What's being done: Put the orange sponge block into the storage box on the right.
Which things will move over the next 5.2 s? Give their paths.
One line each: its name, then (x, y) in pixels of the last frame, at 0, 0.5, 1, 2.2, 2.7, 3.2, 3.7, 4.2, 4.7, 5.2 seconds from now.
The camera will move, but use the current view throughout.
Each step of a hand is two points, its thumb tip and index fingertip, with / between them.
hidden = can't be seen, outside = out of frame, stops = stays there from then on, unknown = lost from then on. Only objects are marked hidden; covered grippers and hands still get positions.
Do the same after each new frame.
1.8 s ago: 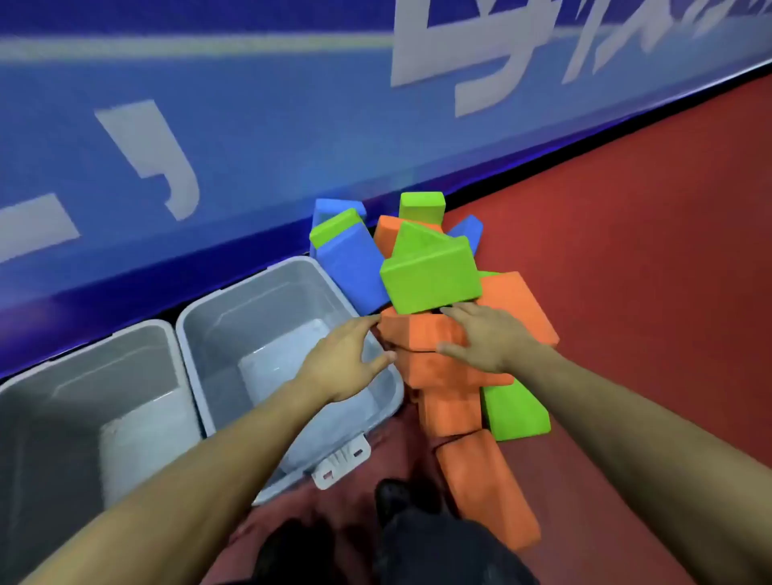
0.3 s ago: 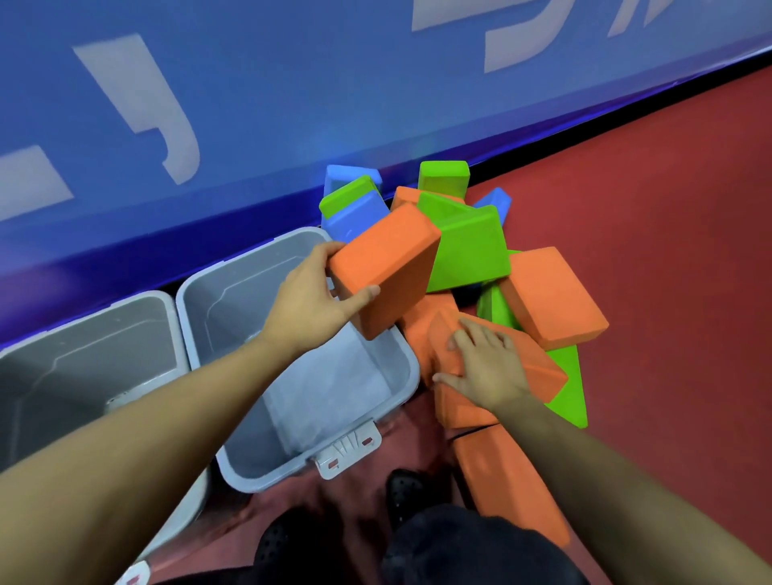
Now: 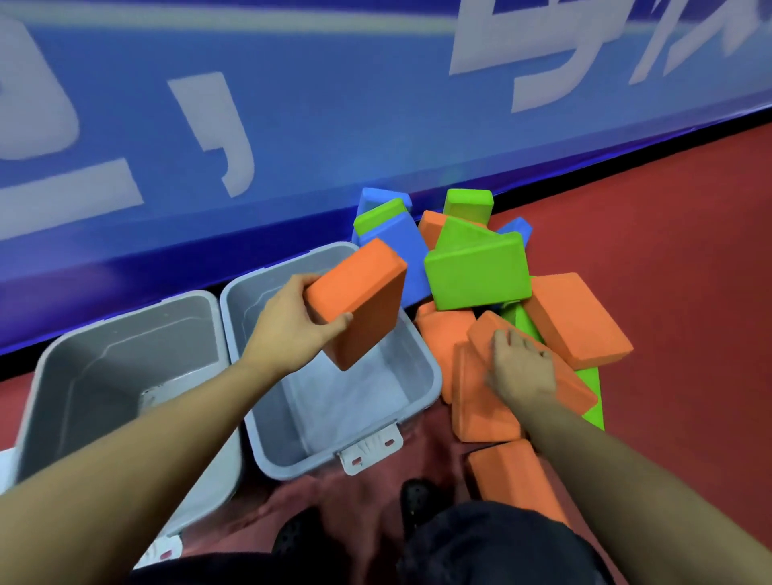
orange sponge block: (358, 302) (299, 341) (280, 365) (297, 381) (310, 390) stops
orange sponge block: (531, 362) (533, 359) (382, 310) (367, 389) stops
orange sponge block: (480, 398) (480, 398) (480, 398) (480, 398) (480, 398) (480, 398) (489, 394) (522, 367) (374, 279) (264, 304)
orange sponge block: (515, 480) (515, 480) (515, 480) (515, 480) (515, 480) (515, 480) (522, 502) (551, 520) (484, 372) (330, 289)
left hand: (351, 317)/(322, 277) (287, 361)/(253, 326) (262, 390)/(238, 352) (339, 391)/(321, 366) (478, 398)/(465, 367) (491, 381)/(480, 340) (483, 393)/(468, 351) (530, 376)/(501, 320) (376, 292)/(322, 254) (254, 324)/(207, 302)
right hand: (487, 376)/(500, 344) (503, 368)/(518, 342) (387, 339)/(404, 281) (413, 381)/(416, 355) (505, 439)/(514, 412) (490, 477)/(488, 435) (496, 489)/(497, 449) (529, 502)/(550, 472) (456, 357)/(495, 334) (322, 301)/(355, 286)

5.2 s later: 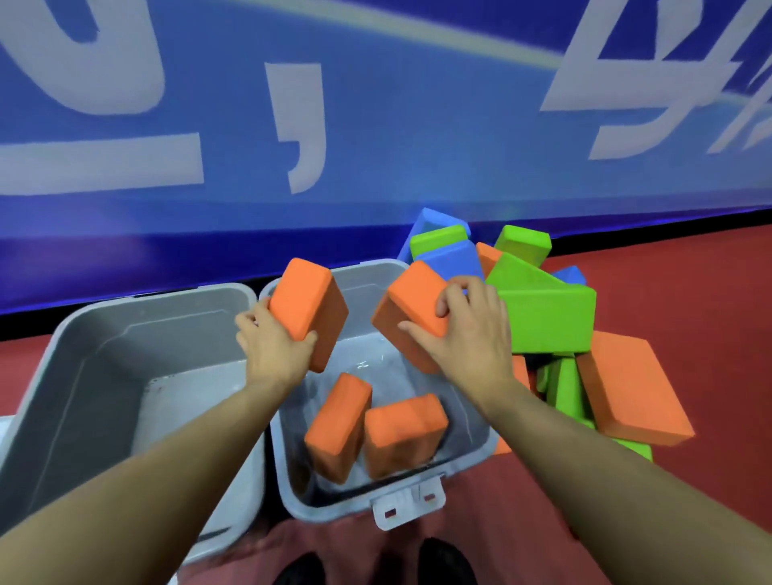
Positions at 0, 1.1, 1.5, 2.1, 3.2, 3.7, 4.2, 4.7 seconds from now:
orange sponge block: (309, 311) (352, 351) stops
orange sponge block: (416, 314) (388, 372) stops
orange sponge block: (633, 387) (633, 387) (633, 387) (629, 386) (586, 405) (566, 413) (565, 415) (526, 404)
green sponge block: (545, 318) (545, 318) (545, 318) (545, 318) (545, 318) (520, 318) (508, 320) (552, 259)
left hand: (313, 336)/(265, 302) (361, 387)/(339, 355) (470, 405)/(448, 370) (559, 422)/(530, 387) (602, 405)/(557, 410) (565, 387)/(542, 391) (555, 373)/(533, 397) (545, 361)/(498, 353)
right hand: (405, 326)/(445, 316) (420, 390)/(426, 367) (520, 407)/(535, 384) (629, 399)/(696, 435) (587, 425)/(561, 451) (565, 327)/(602, 307) (532, 317)/(563, 306) (560, 295)/(621, 291)

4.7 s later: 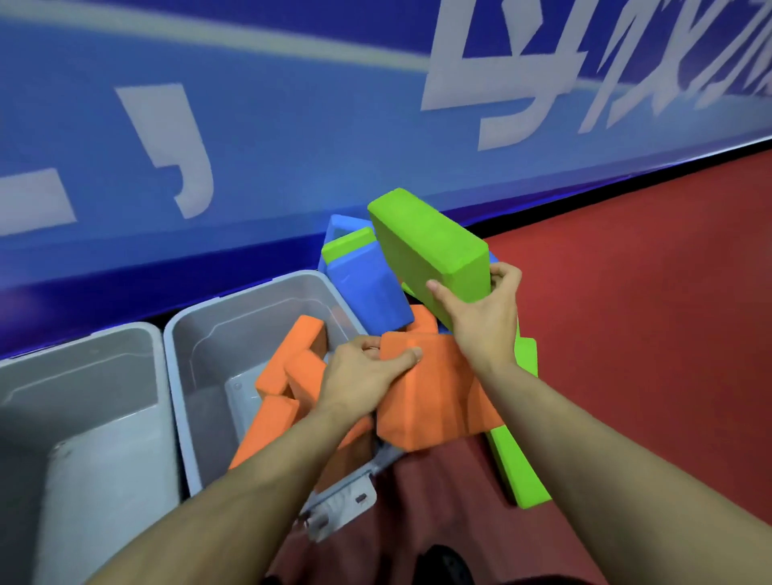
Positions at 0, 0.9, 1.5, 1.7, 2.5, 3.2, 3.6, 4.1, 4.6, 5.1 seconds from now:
orange sponge block: (434, 390) (202, 348) (238, 365) (235, 365) stops
green sponge block: (428, 251) (281, 306) (275, 308) (275, 310) (287, 355) (289, 313) (294, 327) stops
left hand: (424, 350)/(392, 348) (194, 321)/(154, 318) (230, 336)/(208, 327) (219, 360)/(197, 355) (200, 393)/(190, 405) (227, 372)/(215, 375) (236, 371)/(221, 378) (334, 397)/(314, 384) (362, 403)/(348, 393) (363, 395)/(353, 390)
right hand: (431, 286)/(482, 273) (262, 330)/(314, 299) (255, 325)/(300, 293) (253, 324)/(301, 293) (268, 377)/(308, 321) (283, 342)/(281, 298) (291, 363)/(291, 320) (398, 389)/(403, 355) (409, 360)/(412, 338) (408, 377)/(416, 345)

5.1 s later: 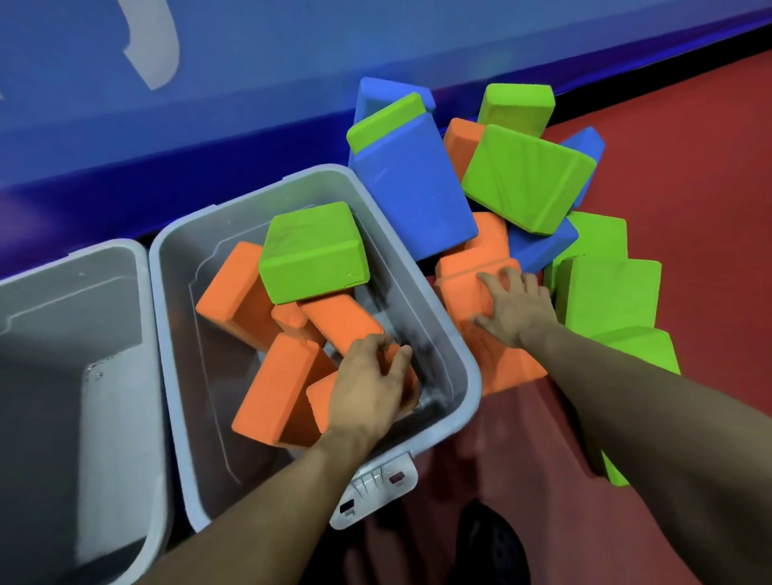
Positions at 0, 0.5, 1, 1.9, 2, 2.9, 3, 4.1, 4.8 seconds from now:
orange sponge block: (492, 328) (523, 362) (610, 440) (582, 429) (588, 420) (98, 338) (140, 352) (233, 341) (233, 341)
green sponge block: (630, 392) (630, 392) (630, 392) (685, 491) (682, 473) (375, 323) (374, 346) (361, 359) (361, 359)
blue sponge block: (413, 187) (413, 187) (413, 187) (413, 187) (413, 187) (413, 187) (413, 187) (413, 187) (432, 191)
left hand: (403, 345)/(389, 335) (420, 318)/(409, 315) (609, 408)/(534, 329) (597, 436)/(571, 357) (605, 423)/(572, 346) outside (22, 412)/outside (379, 254)/(348, 231) (430, 167)/(396, 150)
right hand: (467, 314)/(481, 271) (483, 340)/(508, 304) (573, 334)/(591, 330) (617, 427)/(655, 390) (627, 425)/(666, 386) (413, 281)/(528, 311) (378, 321)/(487, 351) (511, 268)/(544, 246) (529, 180)/(567, 167)

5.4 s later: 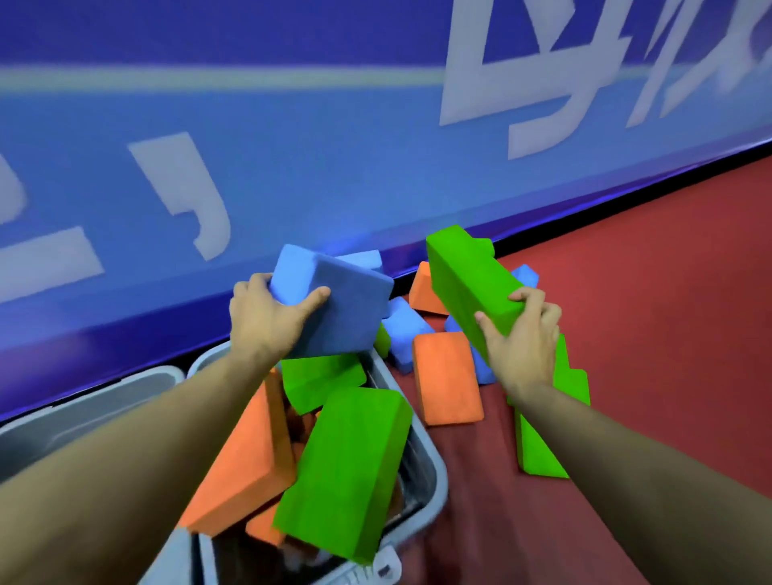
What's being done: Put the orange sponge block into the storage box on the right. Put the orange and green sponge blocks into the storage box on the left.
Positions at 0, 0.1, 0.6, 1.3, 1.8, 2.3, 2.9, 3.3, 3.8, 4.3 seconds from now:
blue sponge block: (332, 302) (278, 313) (91, 378) (203, 406) (229, 422) (234, 438) stops
green sponge block: (474, 287) (447, 292) (320, 335) (313, 346) stops
orange sponge block: (446, 378) (446, 378) (446, 378) (446, 378) (446, 378) (446, 378) (446, 378) (449, 373) (495, 355) (78, 380)
green sponge block: (552, 428) (552, 428) (552, 428) (552, 428) (552, 428) (552, 428) (552, 428) (548, 418) (573, 434) (347, 509)
left hand: (327, 285)/(281, 285) (268, 294)/(217, 297) (36, 378)/outside (193, 463)/(153, 403) (245, 490)/(225, 434) (424, 456)/(391, 413) (464, 373)/(416, 375) (456, 396)/(413, 411) (483, 357)/(439, 357) (87, 338)/outside
right hand: (478, 318)/(509, 300) (450, 330)/(484, 307) (317, 398)/(316, 360) (293, 401)/(293, 377) (329, 430)/(333, 405) (472, 439)/(497, 409) (517, 402)/(532, 353) (508, 418)/(524, 363) (545, 416)/(589, 385) (350, 383)/(446, 327)

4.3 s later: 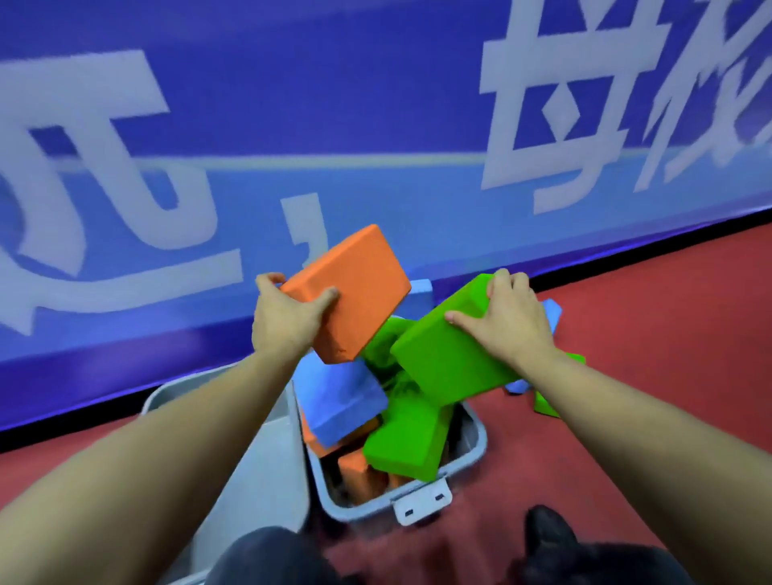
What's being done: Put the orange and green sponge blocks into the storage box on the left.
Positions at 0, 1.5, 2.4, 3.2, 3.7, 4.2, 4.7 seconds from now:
orange sponge block: (350, 292) (189, 518) (157, 511) stops
green sponge block: (456, 343) (226, 528) (252, 514) stops
blue sponge block: (416, 298) (416, 298) (416, 298) (414, 303) (410, 312) (436, 270) (320, 204)
green sponge block: (419, 348) (419, 348) (419, 348) (419, 348) (409, 339) (444, 312) (380, 277)
left hand: (335, 284)/(284, 278) (194, 529)/(186, 495) (340, 365)/(327, 337) (428, 300)/(420, 280) (414, 305)/(402, 287) (434, 269)/(416, 252) (292, 215)/(250, 191)
right hand: (445, 315)/(492, 294) (225, 542)/(227, 519) (384, 384)/(386, 346) (450, 347)/(458, 335) (418, 360)/(421, 341) (453, 329)/(460, 310) (397, 300)/(403, 257)

